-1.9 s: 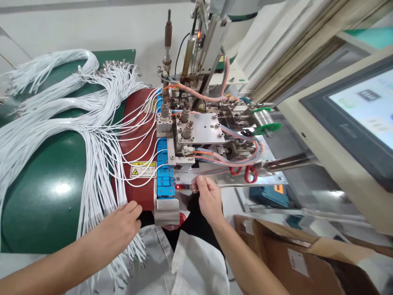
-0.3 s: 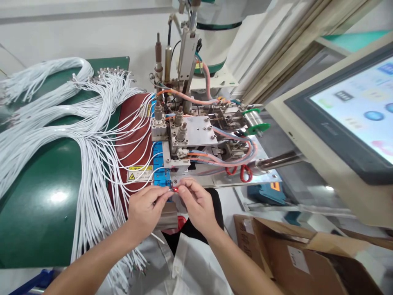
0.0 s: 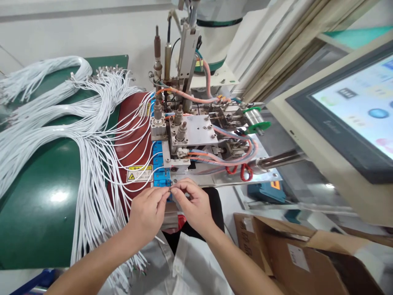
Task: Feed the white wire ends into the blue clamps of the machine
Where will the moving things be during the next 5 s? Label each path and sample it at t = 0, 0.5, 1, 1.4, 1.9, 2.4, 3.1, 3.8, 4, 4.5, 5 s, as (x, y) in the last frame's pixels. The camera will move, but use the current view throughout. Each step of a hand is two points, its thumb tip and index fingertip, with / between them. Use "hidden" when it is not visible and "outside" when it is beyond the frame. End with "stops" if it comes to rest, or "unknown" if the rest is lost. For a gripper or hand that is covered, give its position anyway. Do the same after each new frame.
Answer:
white wire: (127, 200) (127, 201) (127, 203) (127, 200) (127, 201) (126, 200) (125, 200) (122, 189) stops
left hand: (166, 194)/(170, 191) (168, 191)/(172, 198) (165, 191)/(168, 193) (169, 196)/(173, 202) (165, 188)/(167, 192) (166, 197)/(170, 203) (166, 191)/(169, 194) (155, 187)/(161, 188) stops
right hand: (175, 189)/(172, 193) (174, 189)/(173, 193) (173, 188)/(172, 192) (176, 193)/(175, 197) (170, 187)/(170, 191) (175, 193)/(174, 198) (173, 187)/(173, 191) (178, 185)/(176, 190) (177, 185)/(176, 190) (174, 179)/(174, 186) (175, 179)/(177, 190)

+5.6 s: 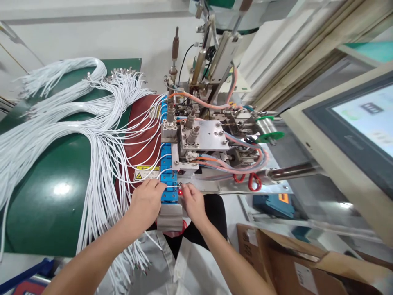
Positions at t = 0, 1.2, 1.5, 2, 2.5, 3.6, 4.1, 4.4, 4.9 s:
white wire: hidden hidden hidden (125, 196) (137, 199) stops
left hand: (158, 190)/(165, 188) (159, 190)/(172, 183) (156, 194)/(165, 191) (148, 228)/(145, 233) (181, 201)/(186, 200) (179, 194)/(182, 198) (177, 193)/(179, 196) (174, 193)/(176, 195) (173, 197)/(179, 200)
right hand: (184, 183)/(187, 195) (181, 179)/(185, 192) (197, 177)/(192, 189) (209, 183)/(203, 196) (196, 199)/(193, 198) (193, 189)/(187, 191) (184, 191)/(183, 197) (183, 191)/(181, 195) (183, 193)/(183, 199)

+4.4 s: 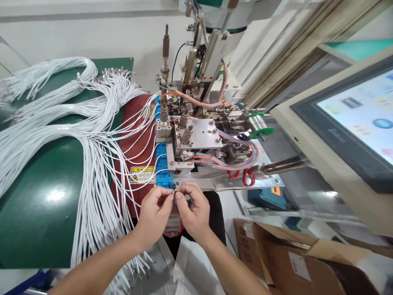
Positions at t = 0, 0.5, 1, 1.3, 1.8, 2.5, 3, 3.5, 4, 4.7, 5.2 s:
white wire: (134, 203) (132, 202) (131, 203) (131, 203) (129, 192) stops
left hand: (171, 195)/(173, 196) (170, 199)/(175, 201) (170, 196)/(171, 197) (170, 196)/(172, 197) (158, 193)/(164, 191) (156, 189)/(163, 191) (158, 190)/(164, 189) (157, 191)/(164, 189) (156, 192)/(164, 191) stops
right hand: (179, 192)/(177, 196) (180, 194)/(180, 200) (176, 194)/(176, 201) (178, 193)/(178, 196) (180, 187)/(179, 192) (179, 186)/(177, 191) (177, 183)/(177, 187) (176, 183)/(176, 187) (177, 183)/(178, 189) (178, 180)/(179, 192) (185, 177)/(183, 189)

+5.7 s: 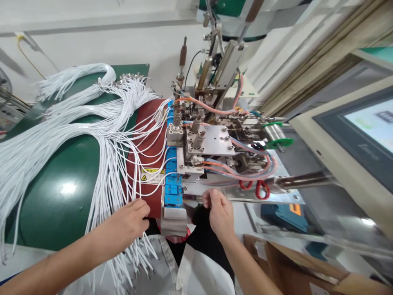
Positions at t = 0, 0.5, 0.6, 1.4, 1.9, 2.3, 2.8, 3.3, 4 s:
left hand: (146, 227)/(144, 233) (190, 206)/(194, 205) (189, 206)/(195, 199) (185, 202)/(189, 201) (182, 200)/(187, 194) (181, 202)/(192, 189) (183, 202)/(190, 190) (182, 200)/(187, 198) (184, 196)/(184, 198)
right hand: (213, 189)/(206, 201) (203, 208)/(198, 203) (197, 205)/(194, 202) (198, 197)/(197, 201) (205, 191)/(198, 191) (197, 194)/(196, 200) (193, 192)/(196, 201) (197, 191)/(195, 194) (190, 194)/(189, 198)

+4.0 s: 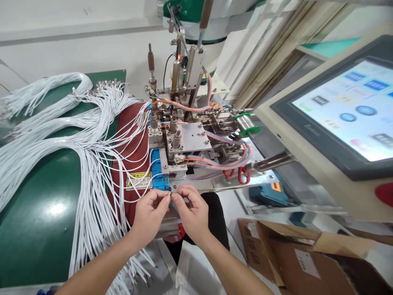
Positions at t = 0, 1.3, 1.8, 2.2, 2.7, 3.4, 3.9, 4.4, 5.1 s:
white wire: (122, 204) (124, 204) (124, 203) (122, 196) (121, 197) (121, 197) (121, 197) (120, 199) (119, 200)
left hand: (170, 196)/(171, 199) (170, 199)/(171, 200) (169, 198)/(171, 189) (155, 194)/(161, 194) (156, 193)/(163, 194) (154, 191)/(162, 193) (154, 192)/(161, 194) (154, 193)/(161, 195) (153, 195)/(160, 197)
right hand: (175, 194)/(174, 198) (173, 192)/(174, 195) (177, 193)/(176, 199) (176, 191)/(175, 196) (175, 190)/(174, 195) (173, 190)/(175, 196) (173, 186)/(172, 191) (174, 187)/(175, 193) (173, 184)/(176, 196)

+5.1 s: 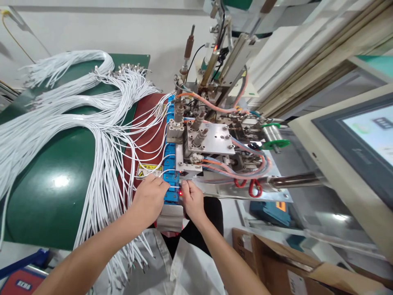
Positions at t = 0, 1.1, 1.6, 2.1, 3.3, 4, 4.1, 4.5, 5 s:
white wire: (133, 187) (146, 179) stops
left hand: (163, 188)/(169, 191) (180, 202)/(185, 202) (183, 198)/(187, 188) (183, 196)/(188, 195) (183, 193)/(183, 195) (179, 197)/(183, 200) (179, 201)/(182, 205) (180, 194)/(178, 195) (178, 195)/(181, 191)
right hand: (184, 181)/(185, 193) (203, 201)/(193, 197) (193, 201)/(187, 201) (193, 198)/(189, 193) (190, 191)/(187, 195) (188, 194)/(189, 201) (186, 198)/(185, 203) (186, 192)/(183, 196) (186, 193)/(185, 196)

